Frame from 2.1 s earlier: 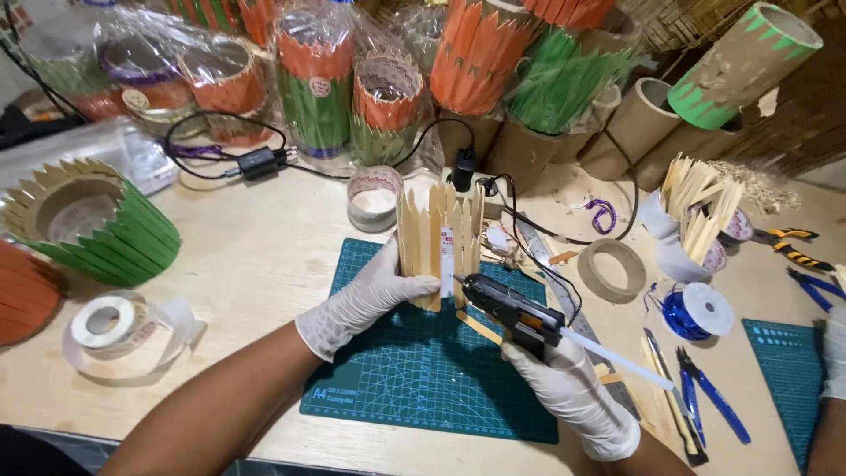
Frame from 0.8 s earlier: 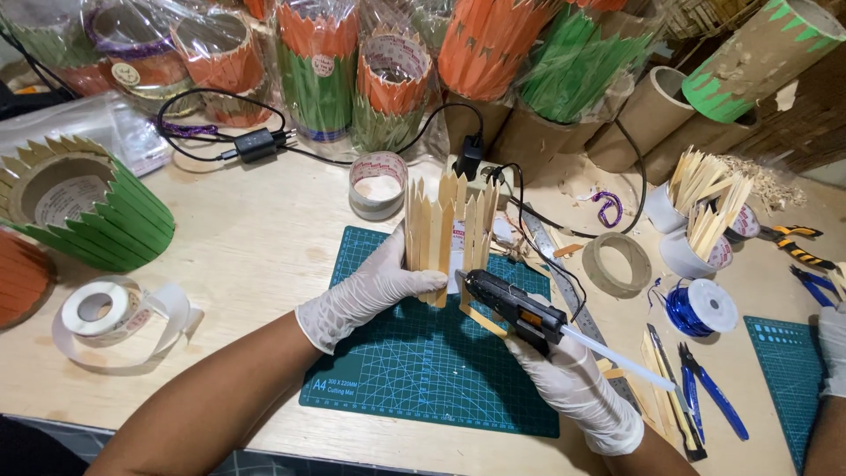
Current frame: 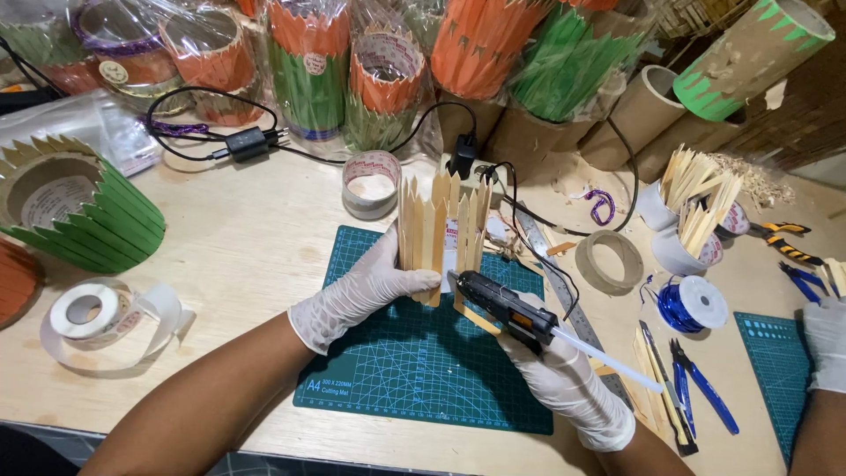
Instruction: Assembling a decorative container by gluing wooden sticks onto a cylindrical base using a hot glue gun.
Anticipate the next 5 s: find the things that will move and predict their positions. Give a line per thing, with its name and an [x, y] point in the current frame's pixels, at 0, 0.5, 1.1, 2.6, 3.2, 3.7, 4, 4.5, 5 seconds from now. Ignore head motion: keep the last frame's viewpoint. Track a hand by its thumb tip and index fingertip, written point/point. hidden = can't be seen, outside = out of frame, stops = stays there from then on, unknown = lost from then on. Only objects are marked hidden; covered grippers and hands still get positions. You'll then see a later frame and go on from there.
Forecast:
cylindrical container covered in unpainted wooden sticks: [443, 239] [445, 241] [444, 237] [440, 233] [421, 222] [419, 216] [428, 225] stops
black hot glue gun: [506, 305] [508, 308] [508, 302] [503, 300] [621, 252] [624, 243] [624, 265] stops
pale pointed wooden stick: hidden hidden hidden hidden [483, 308] [483, 308] [483, 308] [484, 297] [489, 285]
left hand: [441, 278]/[433, 216] [442, 280]/[432, 217] [453, 276]/[438, 213] [450, 274]/[434, 213] [443, 251]/[419, 206] [438, 251]/[417, 204] [432, 263]/[426, 215] [430, 262]/[421, 208] [430, 261]/[421, 205]
right hand: [505, 339]/[508, 320] [506, 339]/[508, 311] [510, 349]/[513, 323] [494, 333]/[498, 307] [620, 294]/[639, 236] [585, 288]/[573, 250] [497, 315]/[493, 297] [506, 316]/[496, 299] [506, 308]/[496, 283]

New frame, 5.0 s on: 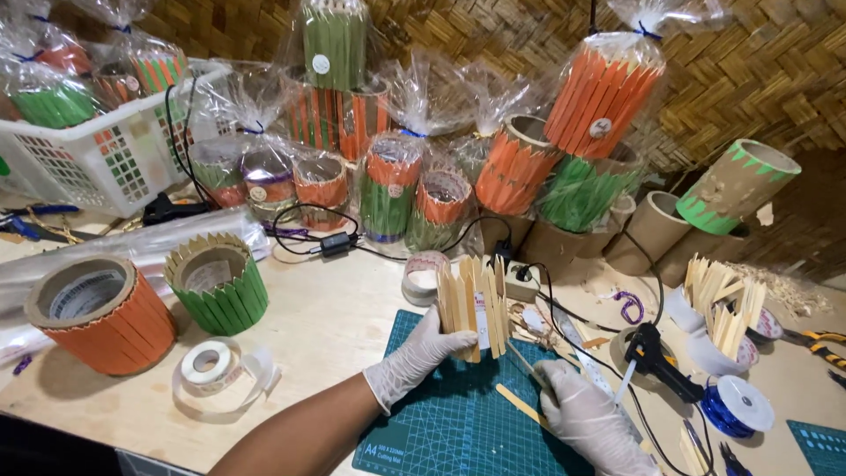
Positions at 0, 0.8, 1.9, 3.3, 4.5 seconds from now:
cylindrical container covered in unpainted wooden sticks: [473, 308] [473, 310] [481, 321] stops
pale pointed wooden stick: [527, 366] [539, 363] [537, 311] [508, 328] [502, 331]
left hand: [477, 336]/[467, 294] [478, 338]/[466, 298] [491, 349]/[477, 304] [492, 355]/[480, 305] [494, 356]/[481, 307]
right hand: [544, 394]/[533, 371] [550, 395]/[542, 326] [526, 332]/[554, 259] [500, 328]/[506, 289] [496, 322]/[498, 283]

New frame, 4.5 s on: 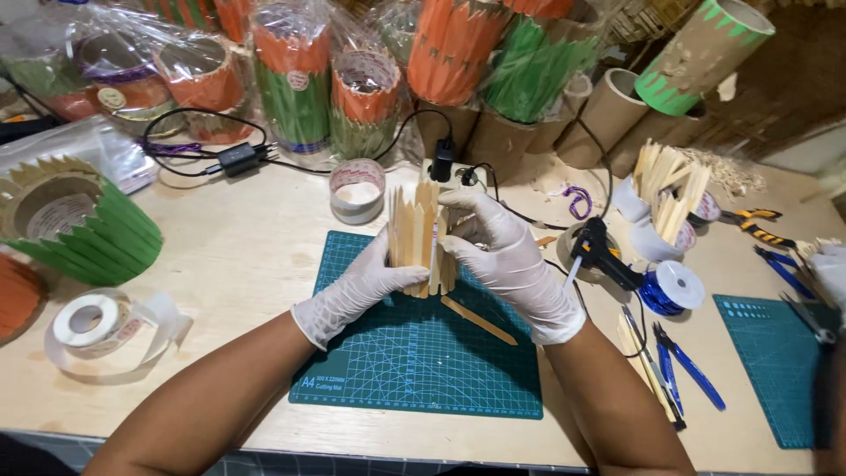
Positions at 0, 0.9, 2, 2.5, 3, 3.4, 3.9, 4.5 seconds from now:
left hand: [437, 271]/[422, 218] [439, 277]/[422, 218] [438, 281]/[423, 225] [427, 281]/[421, 208] [430, 297]/[433, 214] stops
right hand: [436, 235]/[436, 190] [445, 237]/[445, 194] [443, 240]/[445, 199] [436, 247]/[436, 219] [432, 273]/[438, 259] [441, 263]/[436, 248] [443, 257]/[440, 256] [440, 258]/[439, 256]

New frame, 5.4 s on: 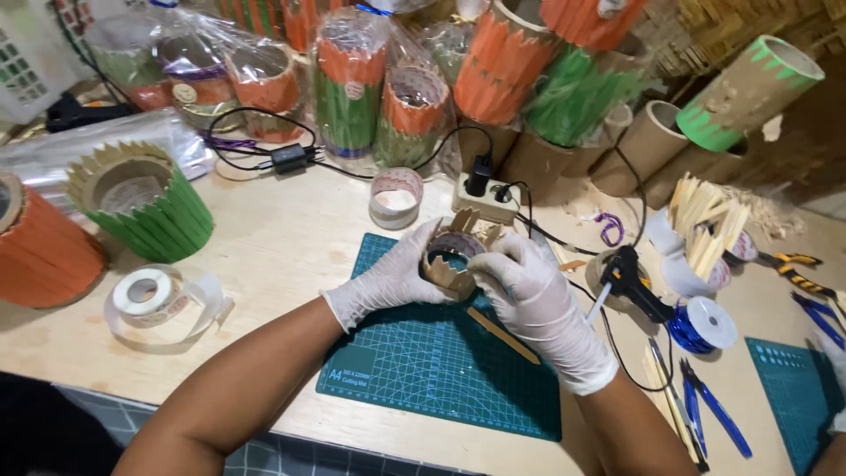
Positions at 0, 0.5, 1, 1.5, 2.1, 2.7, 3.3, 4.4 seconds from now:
left hand: [465, 302]/[466, 217] [465, 301]/[470, 219] [469, 307]/[479, 222] [469, 312]/[473, 220] [475, 312]/[485, 230] [462, 308]/[471, 231] [473, 310]/[481, 228] [471, 313]/[477, 227]
right hand: [474, 273]/[471, 267] [465, 274]/[473, 270] [476, 277]/[481, 274] [467, 282]/[471, 270] [471, 274]/[476, 273] [609, 218]/[591, 208] [481, 276]/[478, 270] [488, 279]/[477, 260]

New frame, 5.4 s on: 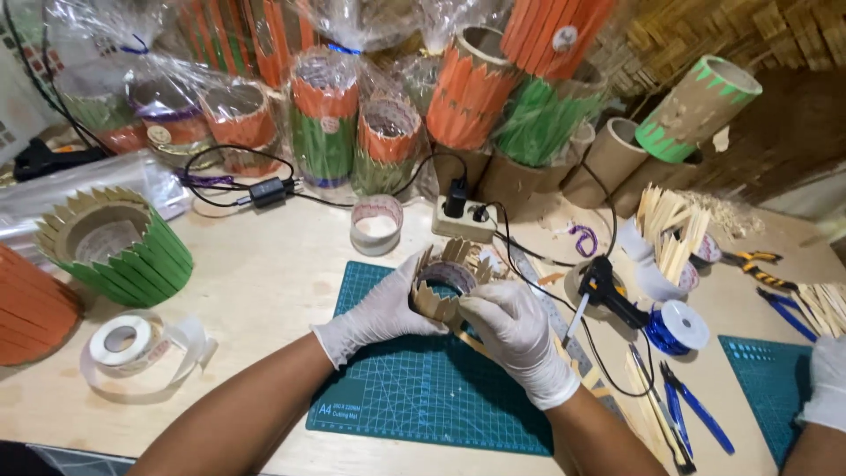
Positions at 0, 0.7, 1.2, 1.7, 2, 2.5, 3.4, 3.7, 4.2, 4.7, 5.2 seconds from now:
left hand: [442, 330]/[443, 245] [450, 328]/[449, 246] [449, 324]/[448, 246] [451, 329]/[457, 250] [447, 326]/[451, 255] [447, 329]/[447, 252] [465, 315]/[468, 286] [462, 306]/[464, 292] [465, 313]/[463, 294] [463, 319]/[464, 286] [451, 339]/[424, 234]
right hand: [463, 302]/[463, 298] [462, 301]/[467, 299] [458, 312]/[465, 314] [467, 301]/[472, 303] [462, 304]/[471, 309] [460, 318]/[465, 326] [471, 302]/[463, 288] [469, 302]/[464, 296] [468, 305]/[464, 291] [479, 304]/[472, 281] [507, 327]/[508, 290]

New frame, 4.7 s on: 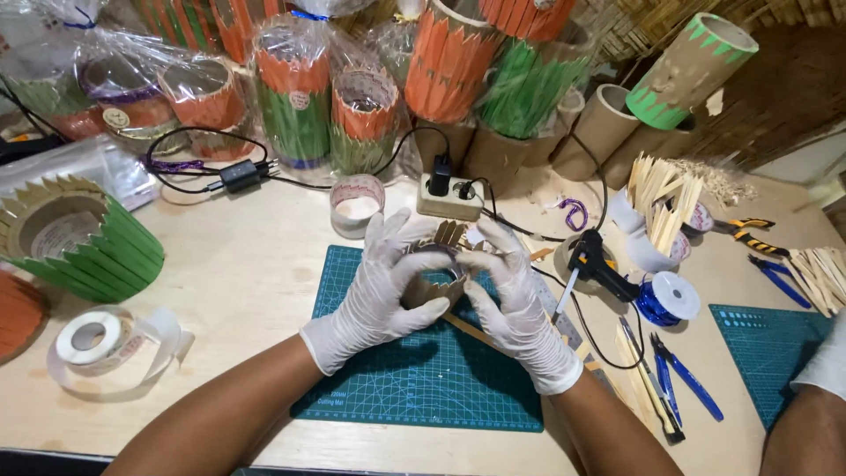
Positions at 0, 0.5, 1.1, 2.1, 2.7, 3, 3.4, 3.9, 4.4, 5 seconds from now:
cylindrical container covered in unpainted wooden sticks: [436, 271] [440, 270] [432, 265] [436, 264] [438, 263] [428, 259] [425, 256] [437, 268] [436, 265] [438, 260]
left hand: [450, 300]/[449, 266] [439, 321]/[409, 213] [426, 318]/[404, 215] [437, 314]/[420, 213] [437, 313]/[421, 217] [435, 306]/[409, 209] [430, 299]/[414, 226] [441, 322]/[423, 216] [440, 316]/[416, 216] [443, 313]/[414, 218]
right hand: [466, 284]/[459, 260] [495, 307]/[495, 268] outside [455, 297]/[448, 294] [439, 302]/[434, 299] [439, 305]/[440, 307] [459, 289]/[459, 280] [455, 291]/[458, 284] [452, 283]/[461, 292] [449, 292]/[455, 289]

